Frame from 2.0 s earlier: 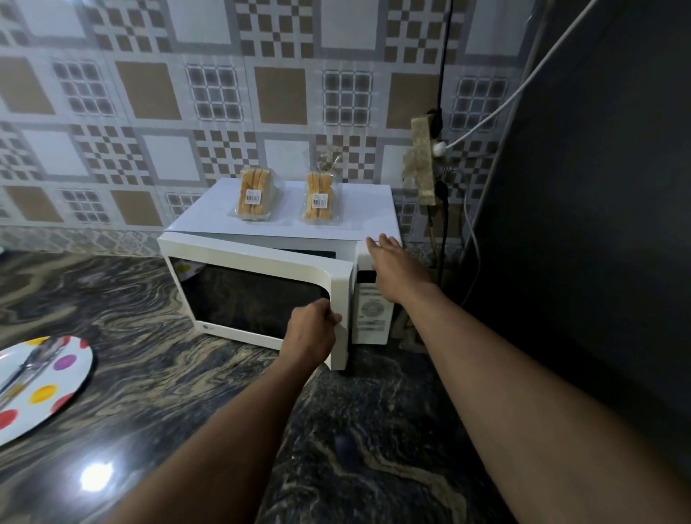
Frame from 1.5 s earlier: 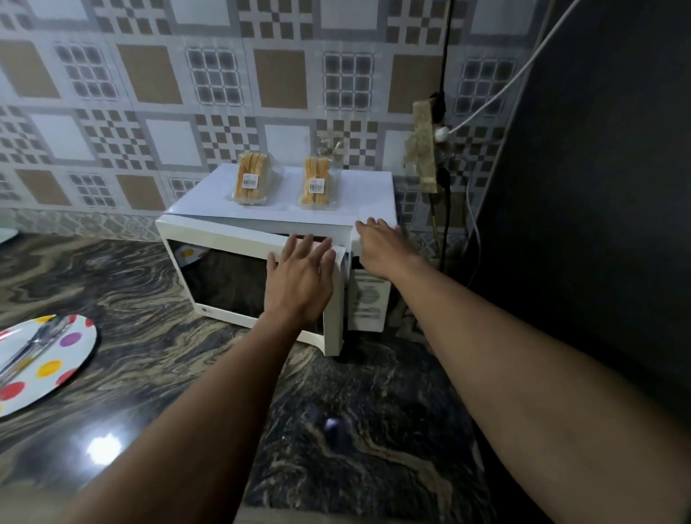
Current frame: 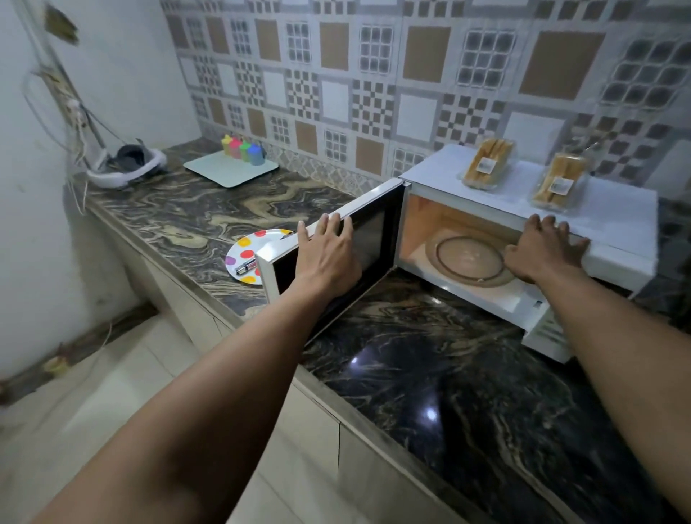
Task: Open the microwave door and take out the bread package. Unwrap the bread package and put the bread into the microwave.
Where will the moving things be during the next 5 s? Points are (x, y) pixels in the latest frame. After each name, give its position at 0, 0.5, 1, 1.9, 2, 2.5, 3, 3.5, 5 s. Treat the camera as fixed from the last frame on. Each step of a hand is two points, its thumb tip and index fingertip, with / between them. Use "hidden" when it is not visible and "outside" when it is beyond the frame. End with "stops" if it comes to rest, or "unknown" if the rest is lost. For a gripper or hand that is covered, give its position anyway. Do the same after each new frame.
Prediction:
white microwave door with dark window: (341, 263) (342, 258) (329, 247) stops
clear plastic clamshell with barcode: (561, 182) (561, 182) (561, 182) (557, 179) (558, 178) (539, 189) (489, 255) (455, 352) (449, 370)
clear plastic clamshell with barcode: (488, 163) (488, 163) (488, 163) (488, 162) (488, 163) (465, 168) (414, 228) (389, 309) (386, 323)
stack of bread slices: (560, 180) (560, 180) (560, 180) (557, 176) (557, 175) (537, 186) (489, 250) (453, 349) (445, 366)
stack of bread slices: (487, 162) (487, 162) (487, 162) (489, 160) (489, 160) (466, 165) (411, 223) (387, 305) (384, 321)
left hand: (357, 253)/(346, 214) (338, 239)/(335, 211) (425, 211)/(429, 183) (504, 189)/(474, 144) (500, 192)/(474, 151) (474, 196)/(449, 165) (427, 262)/(397, 228) (397, 337)/(374, 302) (400, 387)/(406, 393)
right hand: (509, 245)/(537, 216) (494, 250)/(527, 221) (529, 220)/(547, 199) (523, 191)/(582, 178) (522, 192)/(580, 179) (502, 205)/(567, 189) (449, 262)/(516, 254) (421, 352)/(483, 353) (437, 403)/(437, 397)

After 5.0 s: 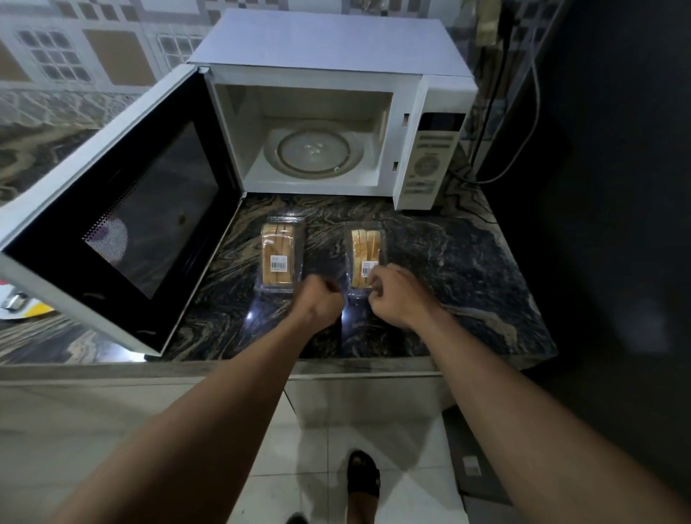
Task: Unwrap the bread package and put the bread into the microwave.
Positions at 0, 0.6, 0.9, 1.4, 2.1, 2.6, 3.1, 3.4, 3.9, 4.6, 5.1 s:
clear plastic clamshell with barcode: (366, 258) (368, 258) (372, 253) (372, 248) (369, 227) (371, 226) (376, 243) (374, 246) (374, 252) stops
stack of bread slices: (365, 256) (369, 256) (371, 255) (370, 260) (366, 246) (370, 243) (387, 247) (416, 244) (419, 201) (345, 134) (331, 129)
left hand: (335, 302)/(342, 304) (357, 304)/(356, 303) (354, 302)/(353, 302) (346, 241)/(362, 206) (358, 198)/(360, 182) (355, 200)/(363, 177) (359, 215)/(370, 183) (357, 230)/(369, 193) (340, 259)/(351, 218) (341, 226)/(336, 215) (339, 220)/(339, 210)
right hand: (375, 294)/(371, 288) (384, 284)/(380, 287) (383, 264)/(384, 272) (390, 231)/(386, 231) (351, 260)/(376, 248) (361, 252)/(379, 251) (381, 259)/(402, 254) (407, 255)/(430, 254) (411, 213)/(435, 208) (336, 144)/(355, 141) (324, 139)/(338, 136)

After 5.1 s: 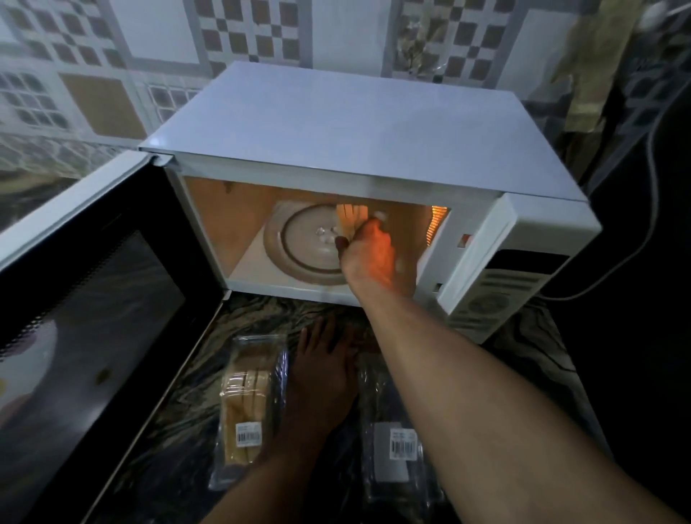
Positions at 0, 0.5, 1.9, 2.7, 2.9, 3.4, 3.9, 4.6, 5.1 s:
clear plastic clamshell with barcode: (249, 411) (249, 411) (251, 410) (256, 408) (255, 404) (248, 413) (259, 379) (253, 372) (244, 387)
stack of bread slices: (245, 415) (245, 415) (241, 423) (249, 422) (243, 424) (227, 463) (250, 412) (256, 390) (261, 409)
left hand: (350, 350)/(352, 327) (350, 355)/(347, 333) (214, 503)/(218, 467) (216, 478)/(219, 451) (225, 474)/(222, 452) (210, 432)/(230, 380) (228, 367)/(236, 338) (212, 365)/(232, 331) (204, 382)/(221, 340)
right hand: (341, 236)/(361, 231) (355, 245)/(369, 241) (251, 501)/(246, 478) (254, 475)/(253, 455) (251, 475)/(244, 452) (258, 430)/(244, 414) (219, 453)/(269, 409) (235, 422)/(271, 401) (233, 439)/(270, 430)

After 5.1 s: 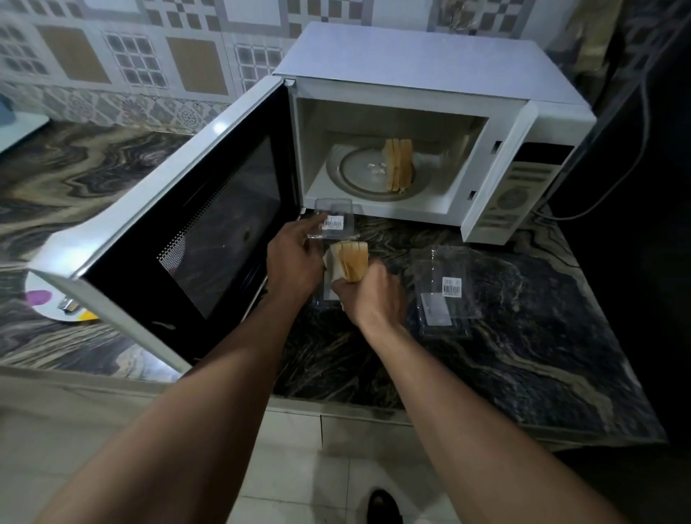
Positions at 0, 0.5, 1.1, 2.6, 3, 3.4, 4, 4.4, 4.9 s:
clear plastic clamshell with barcode: (335, 255) (323, 265) (323, 262) (323, 262) (323, 262) (323, 262) (320, 272) (323, 278) (332, 281)
stack of bread slices: (351, 264) (386, 261) (404, 236) (373, 152) (371, 162) stops
left hand: (313, 242)/(324, 214) (320, 259)/(320, 232) (347, 282)/(357, 253) (394, 269)/(389, 249) (392, 269)/(388, 246) (377, 307)/(385, 284) (289, 315)/(288, 313) (306, 300)/(303, 309) (312, 306)/(304, 307)
right hand: (336, 278)/(358, 277) (378, 276)/(403, 273) (394, 253)/(426, 246) (370, 142)/(368, 147) (383, 166)/(382, 162) (381, 211)/(386, 211) (323, 286)/(337, 282) (333, 303)/(336, 291) (343, 309)/(348, 300)

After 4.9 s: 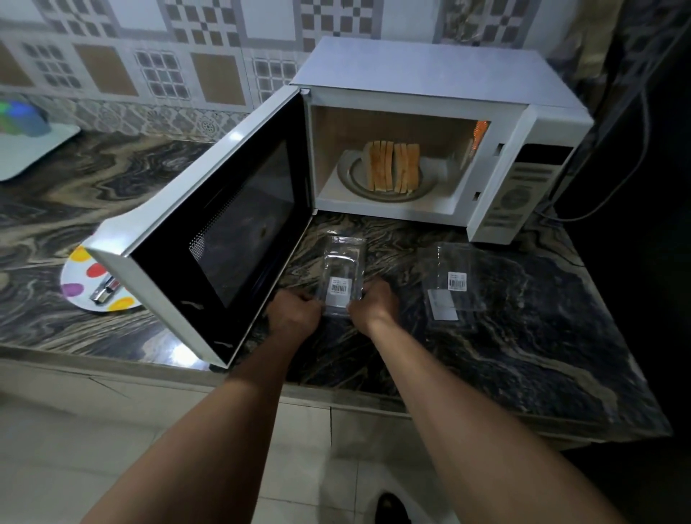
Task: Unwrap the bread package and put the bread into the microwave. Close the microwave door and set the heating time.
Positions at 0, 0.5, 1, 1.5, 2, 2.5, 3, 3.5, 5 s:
clear plastic clamshell with barcode: (450, 286) (450, 286) (450, 286) (450, 286) (446, 288) (432, 293) (426, 289) (430, 279) (501, 59)
clear plastic clamshell with barcode: (342, 278) (342, 278) (341, 277) (347, 278) (347, 278) (347, 278) (347, 278) (345, 270) (394, 36)
left hand: (324, 300)/(316, 302) (322, 310)/(316, 314) (326, 301)/(316, 304) (339, 264)/(336, 268) (433, 283)/(428, 292) (416, 317)/(424, 320) (420, 314)/(415, 318) (376, 292)/(311, 269) (424, 72)/(367, 44)
right hand: (353, 304)/(357, 295) (347, 307)/(351, 303) (342, 308)/(352, 312) (395, 272)/(396, 281) (480, 284)/(489, 267) (459, 317)/(456, 317) (447, 318)/(448, 320) (402, 297)/(463, 275) (480, 79)/(547, 70)

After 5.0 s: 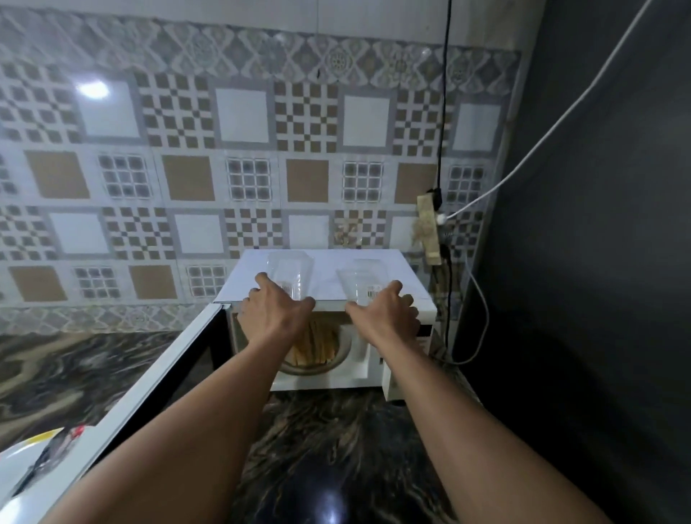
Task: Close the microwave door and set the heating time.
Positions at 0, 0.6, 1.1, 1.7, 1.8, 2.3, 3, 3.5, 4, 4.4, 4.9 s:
white microwave door with dark window: (140, 416) (140, 416) (140, 416) (140, 416) (140, 416) (200, 439) (254, 429) (291, 383) (293, 361) stops
clear plastic clamshell with barcode: (363, 283) (350, 259) stops
clear plastic clamshell with barcode: (288, 276) (296, 258) stops
left hand: (310, 300)/(269, 283) (315, 272)/(280, 261) (314, 269)/(267, 250) (248, 299)/(225, 284) (226, 319)/(216, 305) (158, 367)/(173, 347) (229, 368)/(238, 343) (311, 334)/(299, 304) (338, 313)/(305, 284) (337, 307)/(306, 287) (336, 305)/(306, 293)
right hand: (348, 302)/(391, 290) (334, 274)/(367, 263) (333, 268)/(369, 258) (287, 300)/(326, 277) (266, 317)/(305, 294) (119, 423)/(176, 375) (204, 456)/(247, 394) (333, 370)/(355, 327) (352, 316)/(365, 286) (352, 309)/(364, 286) (350, 307)/(362, 294)

